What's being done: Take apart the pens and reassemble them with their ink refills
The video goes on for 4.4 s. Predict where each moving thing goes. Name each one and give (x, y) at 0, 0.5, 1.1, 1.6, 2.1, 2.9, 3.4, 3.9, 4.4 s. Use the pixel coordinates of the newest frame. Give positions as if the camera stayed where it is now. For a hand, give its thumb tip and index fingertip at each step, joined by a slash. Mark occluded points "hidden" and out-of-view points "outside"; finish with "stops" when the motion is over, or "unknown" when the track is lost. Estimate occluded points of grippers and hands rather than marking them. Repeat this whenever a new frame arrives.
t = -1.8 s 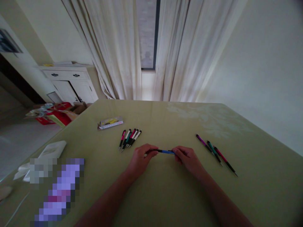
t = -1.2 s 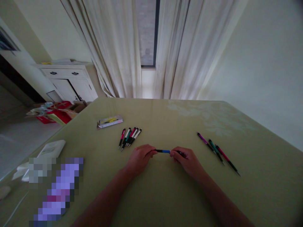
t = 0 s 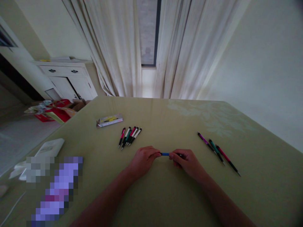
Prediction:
left hand: (161, 152)/(162, 156) (159, 154)/(161, 156) (158, 152)/(156, 157) (161, 160)/(165, 153) (154, 148)/(155, 156) (156, 151)/(155, 153) (161, 151)/(160, 151) (159, 150)/(160, 151) (156, 148)/(160, 147)
right hand: (169, 153)/(171, 160) (170, 153)/(170, 159) (170, 153)/(175, 165) (171, 156)/(172, 170) (163, 152)/(164, 155) (163, 154)/(162, 154) (165, 150)/(162, 150) (165, 150)/(163, 150) (167, 151)/(164, 150)

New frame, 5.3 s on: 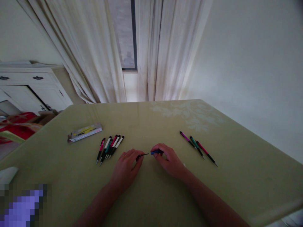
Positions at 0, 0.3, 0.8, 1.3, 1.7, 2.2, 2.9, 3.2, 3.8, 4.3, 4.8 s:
blue pen barrel: (156, 152) (157, 150) (159, 146) (175, 140) (177, 144) (179, 149) stops
thin ink refill: (146, 154) (146, 153) (144, 148) (145, 150) (150, 155) (148, 157) (158, 145) (153, 152) (159, 149) (161, 150) (159, 154)
left hand: (142, 157)/(144, 156) (143, 156)/(141, 158) (138, 153)/(139, 152) (140, 153)/(141, 153) (145, 158)/(142, 160) (145, 159)/(145, 158) (141, 154)/(143, 155) (149, 159)/(148, 161) (140, 157)/(144, 154) (142, 158)/(142, 159) (147, 160)/(148, 160)
right hand: (155, 153)/(152, 153) (155, 152)/(153, 150) (157, 148)/(157, 146) (173, 141)/(173, 139) (170, 144)/(169, 142) (152, 158)/(152, 160) (160, 147)/(159, 149) (148, 158)/(150, 159) (153, 152)/(154, 154) (153, 152)/(153, 153) (151, 158)/(152, 158)

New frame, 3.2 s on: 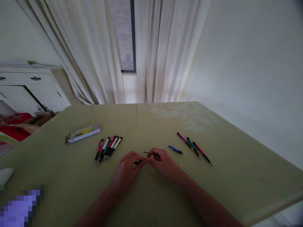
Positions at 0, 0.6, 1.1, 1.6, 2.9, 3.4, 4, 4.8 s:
black pen grip section: (136, 163) (136, 158) (135, 159) (139, 162) (138, 165) (139, 163) (147, 159) (155, 155)
thin ink refill: (151, 153) (157, 150) (158, 151) (156, 155) (156, 157) (156, 157) (160, 150) (165, 143)
left hand: (146, 160)/(145, 162) (138, 158)/(142, 155) (140, 158)/(140, 160) (145, 161)/(146, 161) (146, 162)/(147, 162) (144, 162)/(146, 163) (145, 161)/(147, 160) (155, 152)/(158, 151)
right hand: (146, 158)/(147, 160) (151, 152)/(151, 155) (151, 153)/(151, 154) (148, 158)/(149, 159) (146, 161)/(148, 160) (145, 161)/(149, 161) (145, 160)/(146, 162) (158, 142)/(160, 144)

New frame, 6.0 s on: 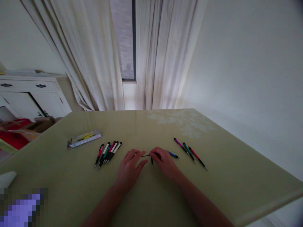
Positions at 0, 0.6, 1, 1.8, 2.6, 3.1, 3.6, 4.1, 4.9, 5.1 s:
thin ink refill: (146, 156) (134, 157) (134, 157) (135, 155) (134, 157) (135, 156) (134, 156) (145, 157) (148, 156) (148, 156)
left hand: (145, 159)/(146, 153) (134, 159)/(135, 154) (134, 157)/(135, 156) (137, 165)/(137, 169) (129, 157)/(129, 161) (131, 160)/(129, 162) (125, 160)/(127, 162) (141, 158)/(142, 156) (144, 157)/(143, 157) (144, 157)/(144, 158)
right hand: (150, 153)/(150, 157) (155, 151)/(151, 149) (157, 155)/(150, 150) (132, 186)/(133, 159) (157, 150)/(155, 148) (156, 151)/(154, 149) (155, 152)/(152, 149) (150, 155)/(149, 158) (153, 154)/(154, 157) (152, 155)/(154, 158)

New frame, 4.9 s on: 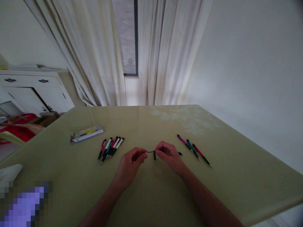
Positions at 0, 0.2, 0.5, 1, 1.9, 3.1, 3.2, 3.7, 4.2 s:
blue pen barrel: (179, 153) (179, 153) (179, 153) (179, 153) (179, 153) (179, 153) (179, 153) (163, 150) (159, 153)
black pen grip section: (155, 156) (155, 156) (155, 156) (149, 155) (140, 153) (141, 161) (139, 160) (141, 158) (144, 157)
thin ink refill: (151, 152) (151, 152) (151, 153) (148, 157) (152, 149) (149, 157) stops
left hand: (147, 153)/(146, 153) (147, 153)/(147, 154) (147, 153)/(147, 154) (149, 159)/(149, 154) (143, 153)/(146, 150) (147, 159)/(148, 159) (145, 157)/(147, 156) stops
right hand: (156, 151)/(157, 153) (155, 152)/(157, 154) (156, 152)/(157, 154) (151, 156)/(152, 158) (154, 150)/(154, 151) (156, 147)/(157, 147) (164, 145)/(165, 143) (156, 151)/(156, 152) (151, 156)/(152, 156)

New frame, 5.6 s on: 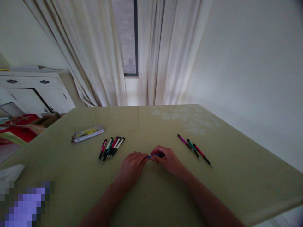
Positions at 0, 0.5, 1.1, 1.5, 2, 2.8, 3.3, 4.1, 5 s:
blue pen barrel: (156, 155) (155, 155) (154, 156) (156, 155) (157, 153) (158, 154) (158, 154) (159, 150) (161, 146)
black pen grip section: hidden (145, 159) (142, 156) (144, 154) (145, 152) (146, 154) (147, 153) (148, 151) (150, 150)
left hand: (147, 158)/(149, 159) (149, 158)/(150, 157) (147, 157)/(147, 155) (145, 155)/(145, 149) (143, 154)/(144, 149) (144, 153)/(144, 153) (144, 153)/(145, 151) (145, 152)/(145, 150) (147, 155)/(148, 151)
right hand: (151, 156)/(152, 156) (151, 158)/(152, 158) (151, 154)/(153, 160) (152, 153)/(154, 160) (153, 151)/(154, 158) (153, 152)/(154, 158) (155, 149)/(155, 158) (160, 143)/(155, 151) (163, 144)/(158, 144)

